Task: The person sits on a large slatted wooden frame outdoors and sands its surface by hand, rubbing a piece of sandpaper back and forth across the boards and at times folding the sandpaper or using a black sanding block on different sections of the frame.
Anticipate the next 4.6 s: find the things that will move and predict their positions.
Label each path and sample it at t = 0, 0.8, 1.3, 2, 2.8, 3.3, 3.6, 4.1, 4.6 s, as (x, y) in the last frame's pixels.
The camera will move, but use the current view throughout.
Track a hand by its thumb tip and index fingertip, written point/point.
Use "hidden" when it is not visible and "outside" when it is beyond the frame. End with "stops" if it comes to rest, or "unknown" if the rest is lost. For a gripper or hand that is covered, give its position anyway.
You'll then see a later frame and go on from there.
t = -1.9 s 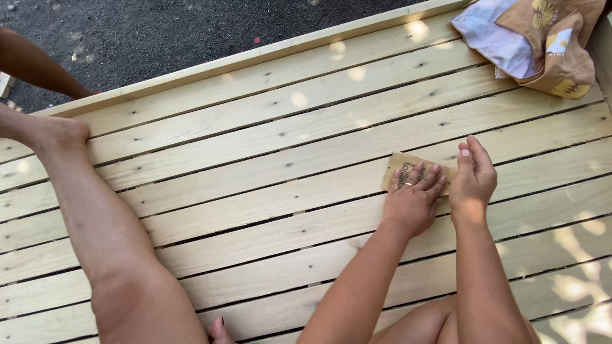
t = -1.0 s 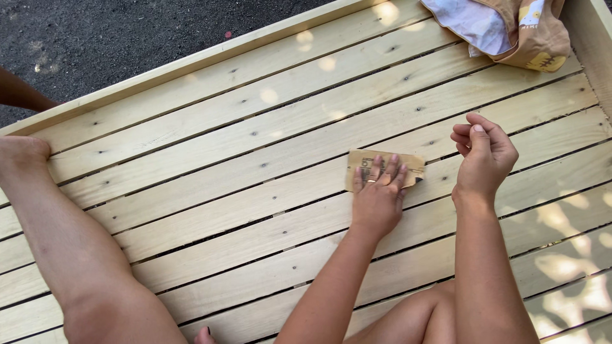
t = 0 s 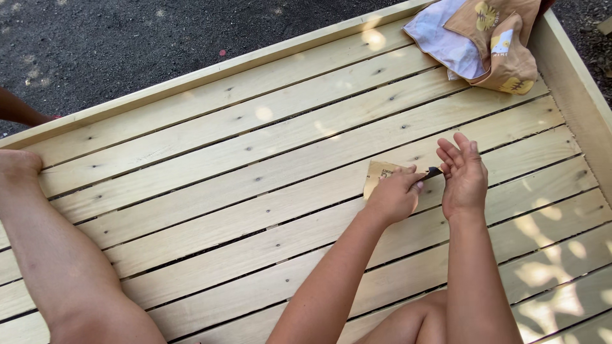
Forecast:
sandpaper sheet, black with tan backing: (394, 182) (417, 101) (400, 100) (404, 105) (381, 120) (384, 140) (379, 116) (384, 125) (381, 130)
left hand: (420, 184)/(425, 172) (321, 207)/(308, 180) stops
right hand: (473, 139)/(456, 130) (420, 116)/(414, 110) (408, 105)/(403, 101) (414, 108)/(410, 102) (387, 124)/(378, 117) (402, 143)/(383, 133) (397, 112)/(385, 104) (392, 125)/(385, 122) (390, 125)/(385, 125)

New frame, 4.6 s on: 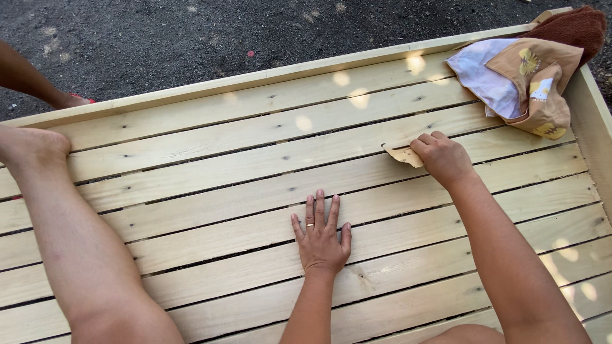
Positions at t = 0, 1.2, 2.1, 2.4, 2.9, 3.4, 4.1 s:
sandpaper sheet, black with tan backing: (409, 155) (388, 162) (404, 163) (415, 157) (414, 157) (398, 164) (392, 161)
left hand: (346, 225)/(336, 196) (335, 217)/(321, 185) stops
right hand: (419, 151)/(414, 150) (402, 156)/(398, 155) (422, 156)/(416, 153) (427, 151)/(423, 150) (426, 152)/(419, 149) (416, 156)/(411, 154) (403, 155)/(399, 156)

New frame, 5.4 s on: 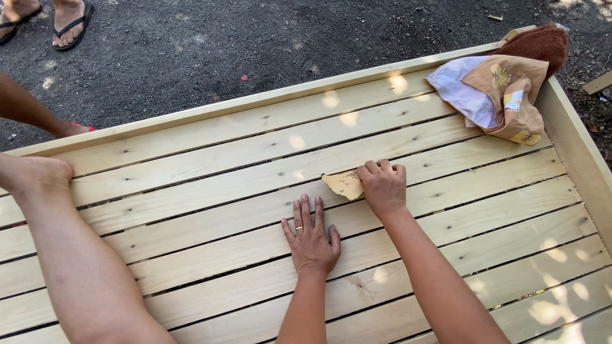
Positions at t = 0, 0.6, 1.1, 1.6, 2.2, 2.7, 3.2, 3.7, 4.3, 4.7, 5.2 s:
sandpaper sheet, black with tan backing: (349, 183) (407, 167) (381, 176) (383, 171) (344, 183) (364, 178) (371, 178) (354, 183) (367, 207) (319, 216) (246, 230)
left hand: (332, 229)/(316, 197) (332, 229)/(316, 198) (332, 229)/(317, 199) (332, 228)/(317, 197) (332, 229)/(316, 198) (332, 227)/(316, 197) (333, 229)/(318, 199) (332, 228)/(316, 198) (325, 204)/(320, 194) (304, 197)/(315, 200) (268, 237)/(255, 215)
right hand: (366, 176)/(362, 174) (417, 163)/(408, 158) (400, 164)/(395, 164) (397, 167)/(393, 166) (364, 173)/(361, 174) (383, 167)/(381, 169) (391, 166)/(389, 167) (373, 177)/(370, 176) (357, 231)/(355, 232) (333, 241)/(332, 245) (354, 206)/(355, 203)

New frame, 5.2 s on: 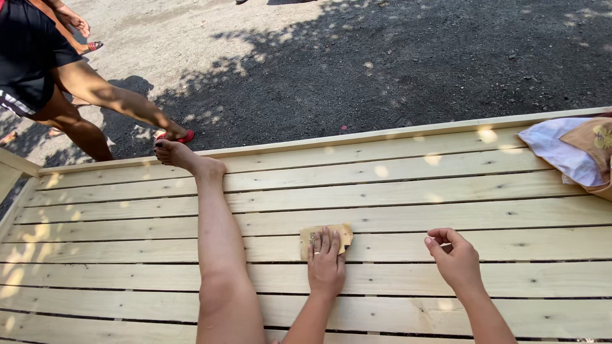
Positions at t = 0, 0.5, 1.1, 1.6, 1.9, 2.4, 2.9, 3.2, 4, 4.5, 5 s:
sandpaper sheet, black with tan backing: (325, 241) (396, 222) (371, 218) (344, 201) (279, 203) (461, 249) (303, 224) (446, 256) (282, 232) (507, 284) (301, 226)
left hand: (342, 252)/(335, 230) (415, 242)/(420, 223) (391, 235)/(394, 218) (365, 216)/(363, 196) (302, 205)/(298, 190) (483, 280)/(491, 267) (326, 233)/(325, 216) (472, 287)/(476, 271) (301, 239)/(299, 221) (529, 313)/(543, 287) (327, 229)/(323, 209)
right hand: (428, 239)/(429, 238) (463, 234)/(464, 231) (453, 234)/(451, 231) (488, 237)/(486, 232) (474, 231)/(472, 225) (499, 237)/(497, 231) (486, 228)/(483, 222) (476, 225)/(482, 231) (467, 233)/(466, 229) (444, 229)/(444, 225) (448, 257)/(452, 248)

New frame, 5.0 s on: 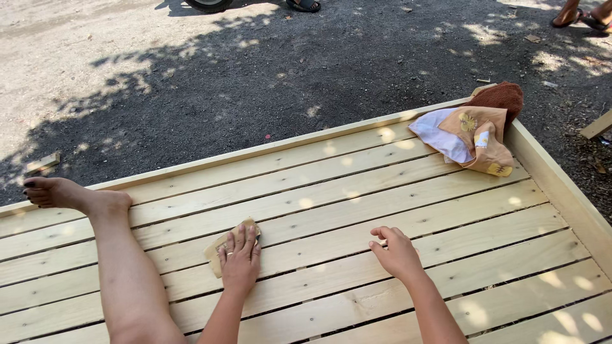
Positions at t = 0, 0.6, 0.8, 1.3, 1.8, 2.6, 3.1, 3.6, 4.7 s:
sandpaper sheet, black with tan backing: (231, 247) (308, 202) (364, 224) (230, 253) (345, 228) (216, 249) (382, 251) (236, 282) (314, 249)
left hand: (260, 244)/(252, 224) (332, 209)/(332, 192) (388, 243)/(393, 223) (257, 254)/(254, 233) (369, 241)/(374, 223) (243, 243)/(238, 223) (404, 273)/(412, 256) (263, 284)/(264, 262) (291, 231)/(299, 227)
right hand: (372, 245)/(374, 236) (355, 228)/(359, 213) (377, 216)/(377, 207) (386, 231)/(386, 221) (388, 212)/(389, 207) (411, 207)/(404, 202) (407, 211)/(400, 206) (389, 214)/(384, 210) (368, 226)/(363, 224)

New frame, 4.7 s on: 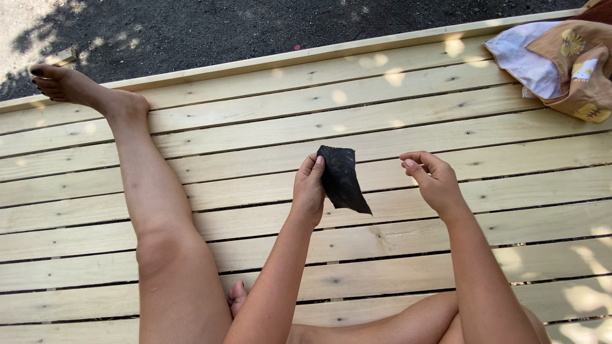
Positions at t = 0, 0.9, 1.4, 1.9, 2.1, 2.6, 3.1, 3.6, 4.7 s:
sandpaper sheet, black with tan backing: (341, 179) (375, 171) (397, 169) (359, 181) (355, 192) (372, 188) (381, 198) (396, 194) (379, 196)
left hand: (319, 157)/(328, 154) (358, 143)/(366, 139) (311, 167)/(302, 147) (309, 185)/(295, 161) stops
right hand: (406, 162)/(400, 159) (381, 197)/(381, 144) (387, 177)/(399, 146) (354, 198)/(369, 170) (355, 198)/(362, 178) (372, 194)/(383, 184) (363, 196)/(362, 193) (367, 193)/(376, 192) (353, 193)/(361, 195)

